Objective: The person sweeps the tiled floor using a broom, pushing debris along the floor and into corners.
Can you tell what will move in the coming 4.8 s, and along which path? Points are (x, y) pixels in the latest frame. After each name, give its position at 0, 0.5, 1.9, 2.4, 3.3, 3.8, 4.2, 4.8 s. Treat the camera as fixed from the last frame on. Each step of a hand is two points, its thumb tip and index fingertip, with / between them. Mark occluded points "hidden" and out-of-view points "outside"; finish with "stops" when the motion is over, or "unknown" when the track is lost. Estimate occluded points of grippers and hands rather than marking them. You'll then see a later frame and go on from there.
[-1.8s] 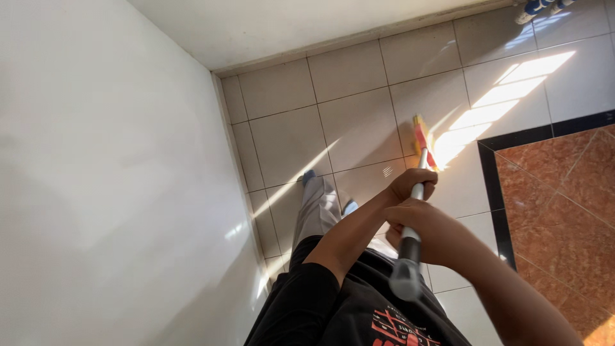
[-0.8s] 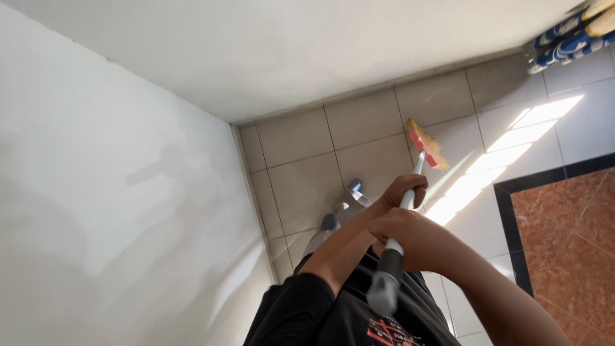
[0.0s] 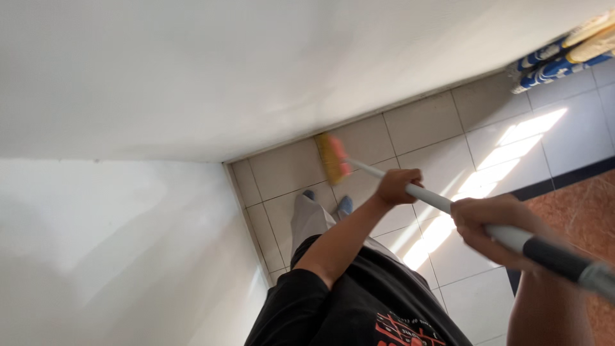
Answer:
broom with white handle, pink head and yellow bristles: (406, 187) (395, 193) (397, 142) (577, 96) outside outside outside outside
left hand: (421, 185)/(414, 186) (414, 201)/(408, 198) (386, 154)/(381, 157) (545, 115)/(540, 115) outside outside outside outside
right hand: (454, 232)/(462, 230) (464, 255)/(463, 250) (455, 130)/(459, 140) outside outside outside outside outside

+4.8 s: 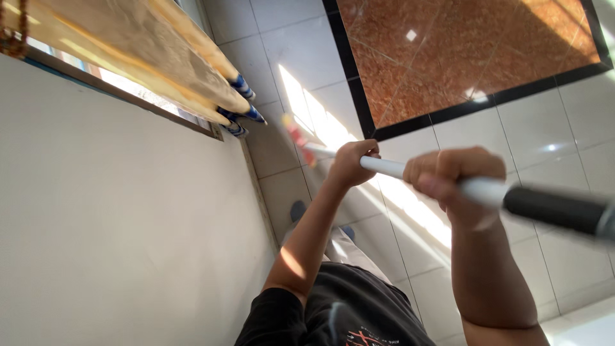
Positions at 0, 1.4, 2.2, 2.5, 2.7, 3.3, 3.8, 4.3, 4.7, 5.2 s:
broom with white handle, pink head and yellow bristles: (363, 161) outside outside outside outside outside outside outside outside outside
left hand: (373, 154)/(371, 154) outside outside outside outside outside (575, 254)/(573, 251) outside outside outside
right hand: (418, 186)/(444, 200) outside outside outside outside outside outside outside outside outside

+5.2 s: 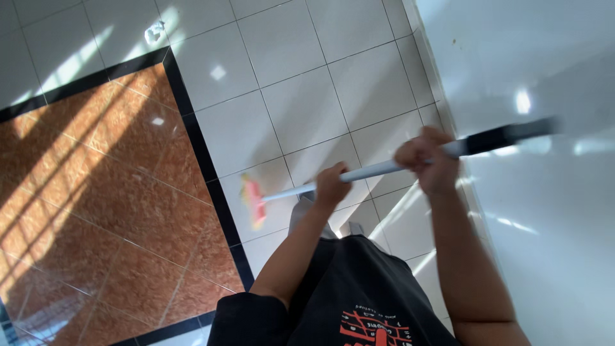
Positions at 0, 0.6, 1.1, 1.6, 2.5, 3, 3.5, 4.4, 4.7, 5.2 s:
broom with white handle, pink head and yellow bristles: (342, 178) (301, 116) (299, 18) outside outside outside outside outside outside outside
left hand: (347, 173)/(346, 174) (317, 125)/(316, 124) (327, 41)/(317, 28) outside outside outside outside outside outside outside
right hand: (418, 137)/(433, 154) (334, 88)/(336, 98) outside outside outside outside outside outside outside outside

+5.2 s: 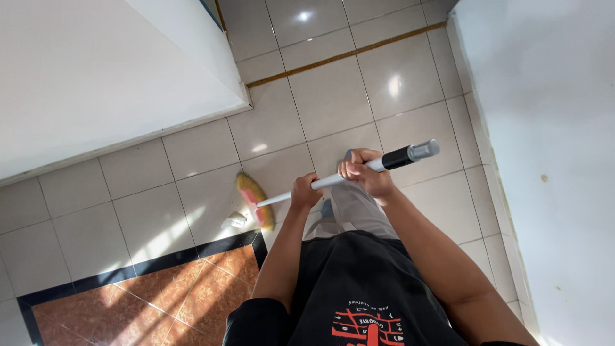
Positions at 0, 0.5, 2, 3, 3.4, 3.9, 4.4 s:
broom with white handle, pink head and yellow bristles: (313, 185) (431, 71) (273, 56) (215, 87) (163, 95) (13, 21) (25, 97)
left hand: (321, 186)/(320, 184) (443, 91)/(440, 91) (286, 55)/(286, 57) (258, 83)/(235, 68) (199, 105)/(191, 97) (106, 30)/(86, 15) (101, 99)/(83, 89)
right hand: (349, 166)/(364, 173) (529, 26)/(537, 52) (280, 28)/(304, 27) outside (177, 45)/(160, 55) outside outside

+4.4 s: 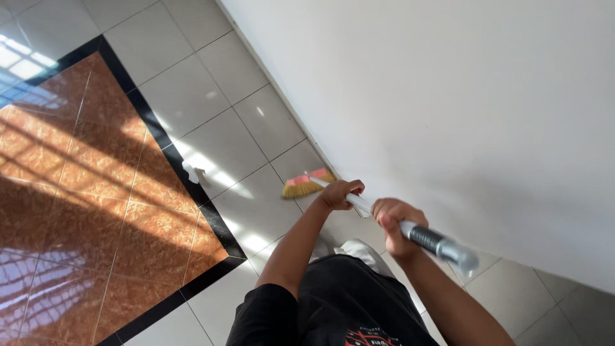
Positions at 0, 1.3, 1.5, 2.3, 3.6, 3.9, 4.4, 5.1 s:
broom with white handle, pink head and yellow bristles: (350, 198) (174, 98) (215, 199) (163, 122) (146, 215) (196, 295) (44, 236) (58, 312)
crumpled white paper scrap: (192, 171) (192, 171) (192, 171) (77, 163) (155, 148) stops
left hand: (354, 202)/(360, 191) (209, 102)/(197, 97) (237, 196)/(233, 188) (185, 111)/(180, 109) (188, 186)/(172, 187) (215, 275)/(211, 277) (81, 200)/(69, 202) (105, 284)/(95, 288)
right hand: (383, 218)/(389, 229) outside (168, 156)/(178, 151) (168, 128)/(169, 106) (53, 169)/(67, 141) (155, 289)/(156, 273) (30, 260)/(3, 254) outside

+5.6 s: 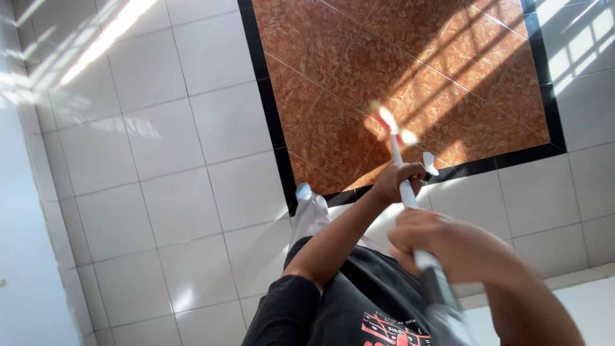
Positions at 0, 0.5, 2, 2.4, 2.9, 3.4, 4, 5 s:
broom with white handle, pink head and yellow bristles: (405, 186) (254, 154) outside outside outside outside outside outside
left hand: (419, 181)/(419, 178) (272, 158)/(268, 158) (331, 5)/(322, 2) outside outside outside outside outside
right hand: (398, 268)/(422, 262) (278, 147)/(291, 150) outside outside outside outside outside outside

